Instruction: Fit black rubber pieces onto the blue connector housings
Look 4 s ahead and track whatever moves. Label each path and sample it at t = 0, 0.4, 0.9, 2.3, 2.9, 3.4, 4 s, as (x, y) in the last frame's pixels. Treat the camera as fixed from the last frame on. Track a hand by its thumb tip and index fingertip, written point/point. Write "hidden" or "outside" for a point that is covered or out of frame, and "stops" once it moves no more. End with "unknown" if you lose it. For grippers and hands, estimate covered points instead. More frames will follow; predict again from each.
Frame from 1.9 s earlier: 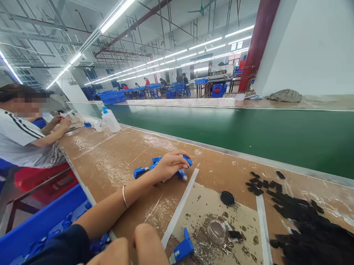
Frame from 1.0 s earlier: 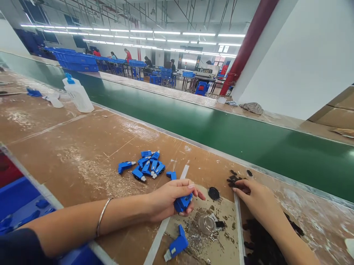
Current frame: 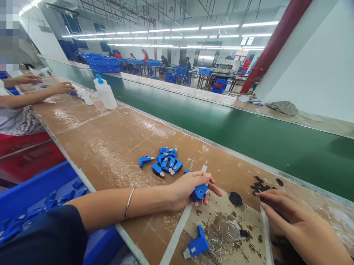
blue connector housing: (200, 192) (200, 191) (201, 192) (201, 204) (194, 205) (200, 204) (176, 141)
black rubber piece: hidden (256, 223) (246, 235) (238, 216) (221, 207) hidden hidden
left hand: (216, 175)/(211, 183) (216, 173)/(212, 180) (214, 171)/(212, 179) (221, 181)/(222, 191) (221, 180)/(220, 192) (217, 177)/(218, 189) (185, 141)/(185, 146)
right hand: (262, 203)/(257, 197) (258, 230)/(248, 214) (249, 247)/(238, 217) (237, 232)/(243, 221) (224, 217)/(222, 201) (214, 216)/(206, 194) (259, 193)/(261, 187)

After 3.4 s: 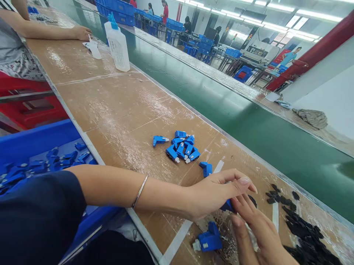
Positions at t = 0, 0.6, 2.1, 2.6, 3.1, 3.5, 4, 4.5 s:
blue connector housing: (227, 205) (205, 125) (171, 129) stops
blue connector housing: (206, 169) (206, 169) hidden (211, 182) hidden hidden hidden (232, 227)
black rubber piece: hidden hidden (295, 207) (285, 217) (273, 229) (262, 241) (259, 239) (270, 237)
left hand: (253, 181)/(250, 194) (213, 127)/(210, 133) (220, 180)/(219, 185) (221, 163)/(222, 171) (240, 196)/(232, 199) (233, 201)/(225, 199) (219, 190)/(211, 188) (259, 184)/(246, 194)
right hand: (231, 216)/(227, 192) (289, 206)/(284, 196) (297, 209)/(288, 200) unknown

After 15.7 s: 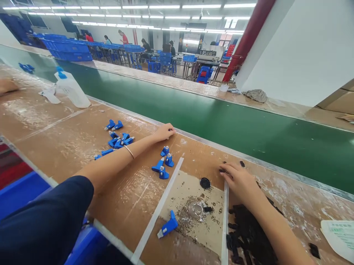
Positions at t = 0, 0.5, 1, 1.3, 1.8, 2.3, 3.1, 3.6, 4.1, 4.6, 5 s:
blue connector housing: (169, 225) (169, 225) (169, 225) (169, 225) (169, 225) (169, 225) (168, 210) (168, 201) (173, 188) (174, 194) (174, 200)
black rubber piece: (208, 209) (208, 209) (208, 209) (210, 210) (218, 202) (211, 209) (213, 212) (212, 210) (212, 208) (203, 212) (199, 211)
left hand: (177, 132)/(176, 130) (173, 149)/(174, 154) (179, 166)/(179, 168) (182, 178)/(181, 181) (182, 179)/(180, 182) (185, 186)/(183, 190) (186, 227)/(181, 230) (191, 189)/(186, 198) (188, 191)/(185, 197) (180, 195)/(176, 201) (155, 203)/(160, 203)
right hand: (218, 170)/(220, 168) (220, 176)/(223, 175) (219, 195)/(216, 187) (211, 212)/(209, 211) (219, 206)/(218, 207) (216, 213)/(215, 204) (215, 212)/(212, 205) (212, 211)/(211, 209) (213, 214)/(209, 203) (207, 220)/(201, 205) (204, 219)/(198, 204)

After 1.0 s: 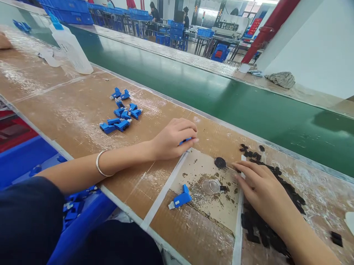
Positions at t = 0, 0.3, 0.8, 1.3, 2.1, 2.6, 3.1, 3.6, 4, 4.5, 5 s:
blue connector housing: (182, 198) (182, 198) (182, 198) (182, 198) (182, 183) (182, 174) (187, 161) (189, 167) (190, 173) (192, 181) (197, 201)
black rubber piece: (223, 188) (225, 189) (235, 182) (228, 187) (229, 190) (229, 188) (232, 186) (221, 188) (217, 187) (229, 191) (236, 200)
left hand: (196, 139)/(194, 142) (197, 152)/(196, 156) (198, 153)/(194, 157) (204, 160)/(198, 164) (199, 201)/(192, 204) (210, 163)/(202, 173) (205, 166)/(201, 172) (194, 170)/(188, 175) (164, 175)/(170, 177) (206, 157)/(202, 167) (201, 166)/(203, 176)
right hand: (236, 175)/(230, 168) (226, 190)/(223, 189) (235, 186)/(232, 187) (235, 191)/(231, 183) (232, 190)/(225, 184) (230, 190)/(226, 188) (232, 192)/(226, 181) (225, 197)/(218, 182) (221, 196)/(215, 181) (233, 198)/(232, 181) (239, 210)/(246, 201)

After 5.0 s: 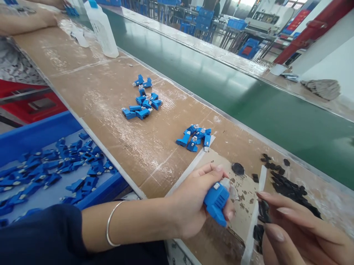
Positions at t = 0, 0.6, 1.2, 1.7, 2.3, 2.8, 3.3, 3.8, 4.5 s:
blue connector housing: (217, 201) (196, 203) (210, 222) (211, 230) hidden hidden hidden hidden hidden
black rubber piece: (263, 211) (244, 196) (225, 217) hidden hidden hidden hidden hidden hidden
left hand: (223, 167)/(224, 178) (210, 175)/(210, 186) (226, 185)/(225, 205) (232, 192)/(230, 211) (226, 188)/(220, 207) (176, 135)/(176, 139) (203, 144)/(198, 144) (199, 158)/(194, 162) (219, 175)/(211, 177)
right hand: (264, 221)/(277, 214) (246, 205)/(249, 194) (229, 229)/(227, 218) (232, 231)/(218, 225) (203, 229)/(201, 215) (267, 188)/(258, 176) (257, 178)/(250, 183) (265, 184)/(257, 177) (248, 204)/(240, 188)

